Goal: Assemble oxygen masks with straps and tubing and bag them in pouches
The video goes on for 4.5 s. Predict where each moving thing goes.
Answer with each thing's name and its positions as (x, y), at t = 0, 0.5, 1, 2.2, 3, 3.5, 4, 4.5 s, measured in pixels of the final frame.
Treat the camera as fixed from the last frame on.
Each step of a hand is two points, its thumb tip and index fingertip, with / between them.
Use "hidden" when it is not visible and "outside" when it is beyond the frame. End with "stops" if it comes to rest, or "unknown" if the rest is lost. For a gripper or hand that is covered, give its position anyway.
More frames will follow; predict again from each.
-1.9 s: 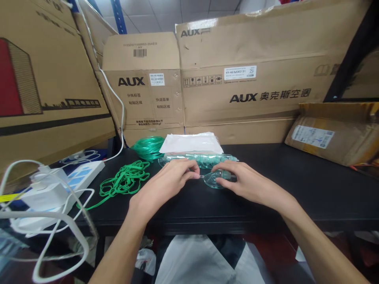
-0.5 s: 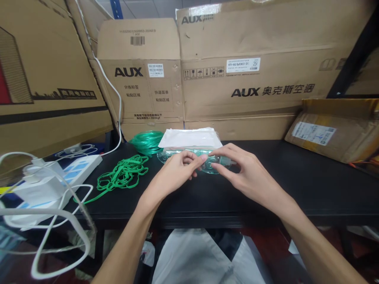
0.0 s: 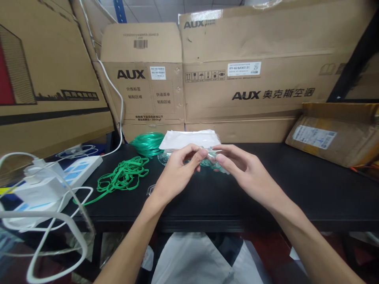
clear green oxygen mask: (212, 160) (215, 166) (214, 164) (217, 165) (220, 167) (222, 162) (219, 165) (217, 166)
small metal nose clip: (210, 153) (212, 156) (213, 159) (216, 160) (219, 162) (222, 156) (219, 157) (218, 158)
left hand: (208, 151)/(206, 162) (211, 154)/(210, 161) (212, 159)/(211, 161) (214, 162)/(213, 161) (217, 164)/(216, 163) (220, 162)/(215, 161) (219, 161)/(218, 163) (221, 163)/(216, 165)
right hand: (215, 160)/(210, 151) (218, 164)/(215, 155) (218, 167)/(213, 159) (218, 167)/(216, 159) (221, 169)/(218, 166) (229, 153)/(225, 158) (222, 162)/(220, 160) (222, 162)/(221, 162)

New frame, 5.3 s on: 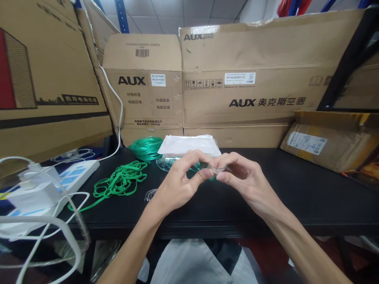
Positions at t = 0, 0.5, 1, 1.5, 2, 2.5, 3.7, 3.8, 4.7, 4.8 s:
clear green oxygen mask: (214, 171) (209, 173) (208, 174) (209, 180) (209, 180) (217, 182) (228, 180) (232, 179) (215, 176) (215, 176)
small metal nose clip: (215, 171) (208, 174) (208, 173) (209, 175) (208, 174) hidden hidden hidden hidden hidden
left hand: (215, 169)/(213, 173) (209, 173)/(208, 176) (209, 172)/(209, 176) (209, 171)/(214, 178) (202, 171)/(206, 170) (134, 169)/(137, 168) (202, 167)/(200, 174) (201, 168)/(199, 176) (189, 173)/(186, 174) (188, 174)/(185, 171)
right hand: (216, 177)/(218, 173) (216, 174)/(211, 182) (216, 174)/(209, 181) (212, 179)/(215, 180) (210, 176)/(216, 183) (212, 178)/(219, 184) (223, 185)/(230, 189) (225, 185)/(233, 189) (221, 234)/(215, 225) (222, 226)/(217, 225)

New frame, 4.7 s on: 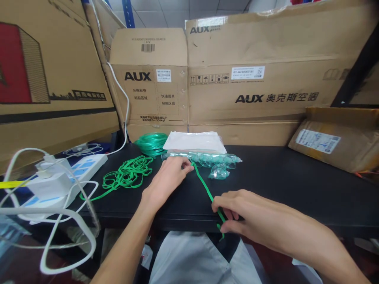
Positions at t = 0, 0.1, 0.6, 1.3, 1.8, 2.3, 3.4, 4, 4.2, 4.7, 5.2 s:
clear green oxygen mask: (219, 173) (219, 173) (219, 173) (219, 173) (220, 172) (227, 169) (225, 168) (226, 166) (226, 163) (224, 165) (225, 177)
green elastic strap: (210, 195) (210, 193) (224, 197) (227, 205) (212, 188) (202, 183) (202, 180) (203, 181) (203, 181) (205, 182) (207, 185)
left hand: (193, 168)/(191, 169) (192, 170)/(190, 166) (210, 190)/(211, 186) (225, 201)/(227, 205) (213, 183)/(217, 186) (214, 173)/(211, 179) (214, 164)/(209, 173) (216, 163)/(214, 172) (217, 164)/(217, 168) (222, 166)/(221, 173) (223, 160)/(211, 180)
right hand: (225, 228)/(219, 219) (226, 221)/(221, 219) (225, 194)/(221, 197) (226, 189)/(227, 194) (222, 181)/(213, 170) (229, 167)/(219, 158) (229, 167)/(220, 154) (230, 163)/(222, 152) (230, 160)/(223, 150) (226, 164)/(223, 161) (224, 167)/(223, 171)

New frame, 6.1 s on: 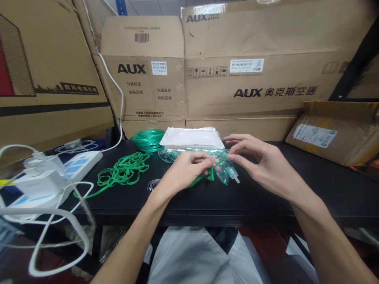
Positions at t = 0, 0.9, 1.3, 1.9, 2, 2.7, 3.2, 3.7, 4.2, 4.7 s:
clear green oxygen mask: (225, 168) (222, 167) (221, 169) (219, 176) (218, 176) (214, 172) (218, 172) (221, 158) (224, 152) (224, 152)
green elastic strap: (204, 177) (205, 184) (204, 184) (204, 185) (204, 183) (206, 186) (206, 191) (205, 179) (208, 173) (208, 172)
left hand: (216, 160)/(220, 167) (201, 153)/(200, 162) (181, 166)/(186, 166) (200, 160)/(198, 165) (200, 158)/(198, 163) (210, 159)/(204, 165) (213, 159)/(216, 158) (211, 157)/(212, 159) (210, 152)/(213, 153) (211, 153)/(212, 150)
right hand: (231, 156)/(231, 160) (216, 169)/(214, 154) (217, 175)/(212, 161) (215, 180)/(213, 174) (214, 180)/(212, 175) (212, 176)/(204, 167) (217, 180)/(211, 171) (224, 163)/(221, 152) (230, 153)/(231, 143) (230, 152)/(230, 143)

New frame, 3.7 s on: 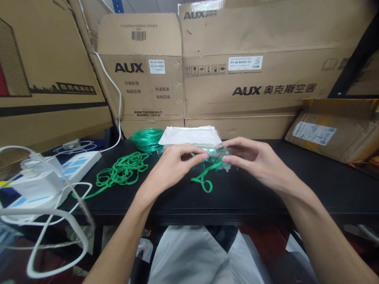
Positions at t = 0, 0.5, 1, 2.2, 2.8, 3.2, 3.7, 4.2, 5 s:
clear green oxygen mask: (220, 157) (223, 150) (223, 151) (218, 157) (218, 161) (220, 166) (215, 167) (210, 169) (217, 152)
green elastic strap: (204, 178) (207, 172) (207, 171) (198, 168) (211, 184) (208, 190) (200, 189) (200, 188) (206, 158)
left hand: (210, 155)/(211, 157) (209, 151)/(212, 152) (210, 152)/(211, 149) (210, 153)/(207, 149) (216, 158)/(212, 157) (212, 149)/(212, 163) (213, 166)/(209, 161) (209, 159)/(205, 162) (206, 146)/(208, 145)
right hand: (223, 162)/(220, 151) (229, 152)/(229, 142) (229, 151)/(229, 142) (226, 156)/(216, 146) (217, 154)/(215, 157) (219, 154)/(218, 157) (224, 151)/(223, 153) (225, 148)/(223, 150) (217, 152)/(218, 146)

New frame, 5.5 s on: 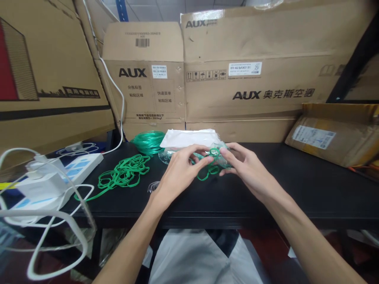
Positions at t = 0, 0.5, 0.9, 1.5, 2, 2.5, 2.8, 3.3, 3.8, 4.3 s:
clear green oxygen mask: (218, 155) (223, 156) (238, 153) (236, 156) (236, 156) (257, 143) (270, 143) (254, 164) (233, 174) (229, 175)
green elastic strap: (209, 170) (212, 174) (229, 174) (220, 174) (220, 172) (238, 159) (246, 156) (247, 187) (240, 196) (237, 193)
coil of green tubing: hidden hidden hidden (152, 137) (137, 111) (207, 150) (206, 187) (205, 188) (206, 193) (208, 194)
left hand: (213, 158)/(212, 152) (215, 164)/(216, 154) (166, 127)/(169, 127) (155, 133)/(150, 134) (135, 105)/(138, 110) (192, 140)/(192, 146) (192, 201)/(200, 195) (189, 176)/(188, 170) (192, 177)/(194, 173) (194, 175)/(196, 176)
right hand: (221, 149)/(216, 149) (223, 151)/(218, 149) (229, 152)/(226, 147) (227, 155)/(223, 149) (227, 156)/(223, 150) (253, 142)/(246, 136) (264, 140)/(256, 136) (245, 160)/(242, 167) (224, 178)/(223, 177) (222, 180)/(220, 177)

